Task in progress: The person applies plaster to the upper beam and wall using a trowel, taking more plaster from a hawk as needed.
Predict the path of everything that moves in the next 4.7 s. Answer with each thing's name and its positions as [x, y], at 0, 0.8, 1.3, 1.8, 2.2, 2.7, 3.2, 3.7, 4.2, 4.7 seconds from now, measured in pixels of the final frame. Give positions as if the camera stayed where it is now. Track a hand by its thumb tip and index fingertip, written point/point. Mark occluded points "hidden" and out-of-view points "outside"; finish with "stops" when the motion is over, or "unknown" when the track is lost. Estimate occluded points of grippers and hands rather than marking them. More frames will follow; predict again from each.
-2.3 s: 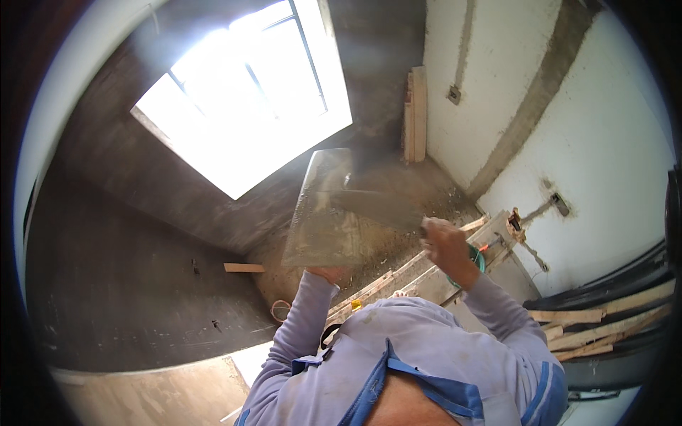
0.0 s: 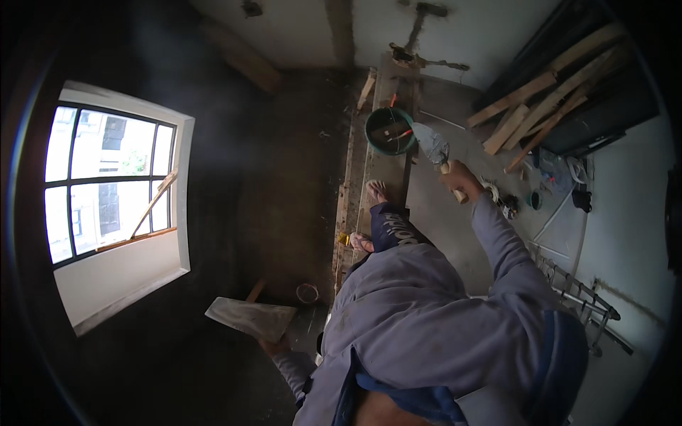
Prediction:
metal trowel with wooden handle: [433, 146] [411, 149] [332, 206] [330, 245] [328, 309] [358, 350] [366, 345] [369, 341] [369, 342] [348, 366]
rectangular plaster hawk: [254, 318] [309, 381] [386, 390] [440, 348] [421, 315] [391, 303] [386, 303] [382, 304] [387, 306] [384, 338]
left hand: [253, 328]/[254, 319] [316, 382]/[313, 375] [390, 387]/[382, 383] [446, 342]/[434, 342] [423, 311]/[419, 306] [384, 307]/[381, 301] [382, 305]/[378, 299] [383, 307]/[380, 300] [386, 309]/[382, 303] [380, 340]/[374, 334]
right hand: [438, 175]/[443, 165] [437, 173]/[439, 171] [373, 211]/[378, 205] [359, 236]/[359, 226] [339, 295]/[334, 290] [351, 343]/[351, 341] [364, 338]/[361, 337] [365, 335]/[364, 334] [356, 334]/[358, 333] [335, 349]/[335, 355]

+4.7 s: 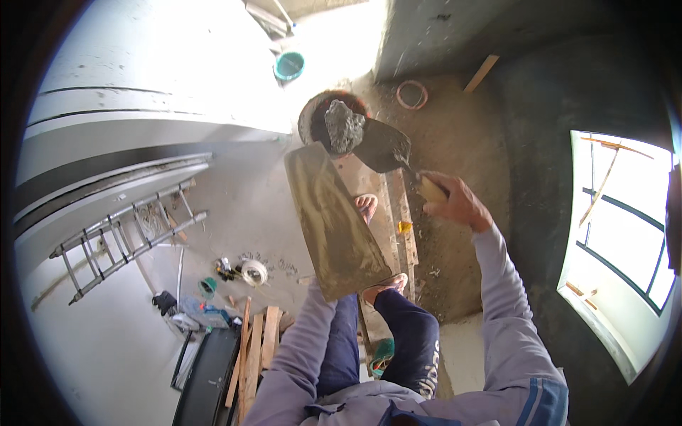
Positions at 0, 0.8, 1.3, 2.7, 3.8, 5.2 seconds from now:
metal trowel with wooden handle: [382, 146] [611, 378] hidden hidden hidden hidden
rectangular plaster hawk: [334, 224] [596, 314] [603, 388] hidden outside [592, 411]
left hand: [341, 223]/[353, 217] [512, 384]/[533, 351] [593, 401]/[595, 389] unknown
right hand: [428, 205]/[421, 174] [578, 405]/[595, 406] unknown

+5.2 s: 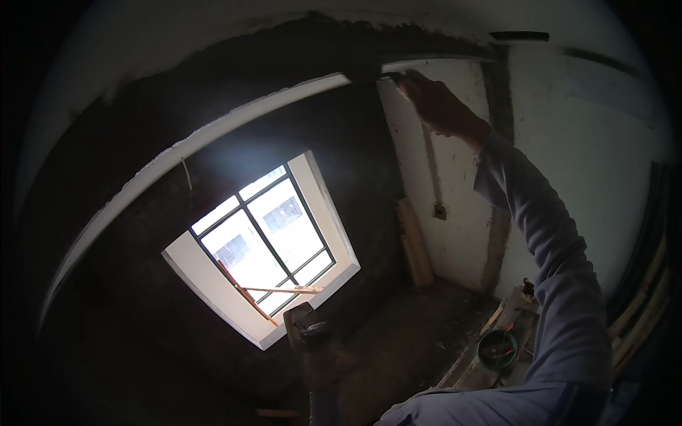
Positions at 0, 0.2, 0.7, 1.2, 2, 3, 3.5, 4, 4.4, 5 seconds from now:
metal trowel with wooden handle: [364, 67] [405, 65] [312, 82] [297, 96] [395, 81] [338, 228] [343, 282] [378, 269] [397, 236] [400, 70]
rectangular plaster hawk: [314, 343] [314, 335] [313, 329] [305, 345] [285, 358] [281, 336] [297, 322] [335, 311] [362, 293] [376, 227]
left hand: [313, 346]/[323, 339] [307, 340]/[317, 332] [307, 333]/[317, 326] [299, 346]/[308, 339] [281, 360]/[285, 344] [264, 360]/[280, 354] [282, 353]/[291, 334] [319, 336]/[331, 317] [349, 310]/[361, 292] [372, 235]/[381, 222]
right hand: [404, 97]/[394, 80] [431, 87]/[427, 101] [365, 116]/[352, 98] [356, 136]/[338, 150] [421, 132]/[416, 120] [407, 262]/[405, 238] [403, 293]/[395, 268] [428, 273]/[418, 253] [443, 250]/[439, 229] [446, 99]/[449, 112]

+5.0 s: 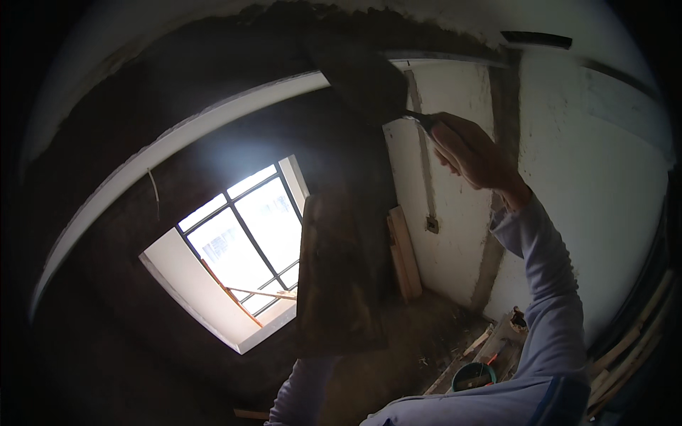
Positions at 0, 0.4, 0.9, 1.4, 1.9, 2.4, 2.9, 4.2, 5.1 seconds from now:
metal trowel with wooden handle: [368, 83] [404, 108] [299, 100] [322, 96] [355, 73] [368, 85] [72, 233] [377, 282] [413, 62]
rectangular plaster hawk: [335, 279] [340, 283] [304, 330] [294, 350] [287, 354] [293, 354] [260, 380] hidden [366, 148]
left hand: [328, 290]/[342, 272] [333, 304]/[345, 288] [293, 337]/[306, 319] [279, 357]/[292, 339] [277, 360]/[290, 342] [286, 369]/[297, 349] [256, 393]/[267, 374] unknown
right hand: [434, 131]/[437, 148] [462, 140]/[455, 157] [369, 150]/[368, 143] [369, 130]/[357, 154] [403, 113]/[401, 100] [399, 120]/[383, 138] [144, 291]/[126, 280] [433, 300]/[437, 273] [448, 112]/[448, 98]

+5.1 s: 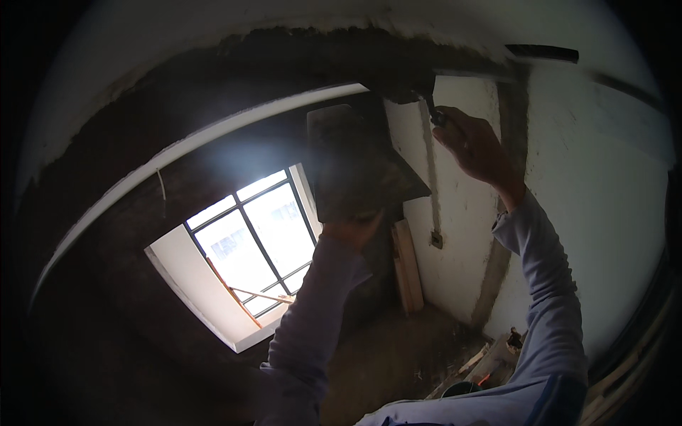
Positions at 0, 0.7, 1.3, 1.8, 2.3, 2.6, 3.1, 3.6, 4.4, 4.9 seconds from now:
metal trowel with wooden handle: [403, 82] [417, 87] [293, 95] [178, 156] [361, 87] [404, 87] [136, 194] [397, 85] [319, 114] [140, 271]
rectangular plaster hawk: [357, 165] [368, 152] [281, 288] [269, 310] [276, 308] [284, 306] [266, 331] [245, 342] [281, 346] [240, 360]
left hand: [384, 209]/[368, 176] [396, 191]/[380, 164] [262, 288]/[277, 266] [257, 321]/[268, 302] [255, 314]/[273, 292] [258, 316]/[277, 299] [246, 329]/[263, 316] [234, 344]/[248, 331] [272, 345]/[285, 336] [234, 372]/[237, 367]
right hand: [435, 131]/[438, 117] [448, 115]/[450, 130] [303, 129]/[292, 154] [189, 216]/[196, 229] [406, 126]/[400, 110] [422, 106]/[416, 129] [200, 256]/[180, 229] [432, 118]/[431, 108] [343, 168]/[334, 174] [227, 325]/[215, 305]

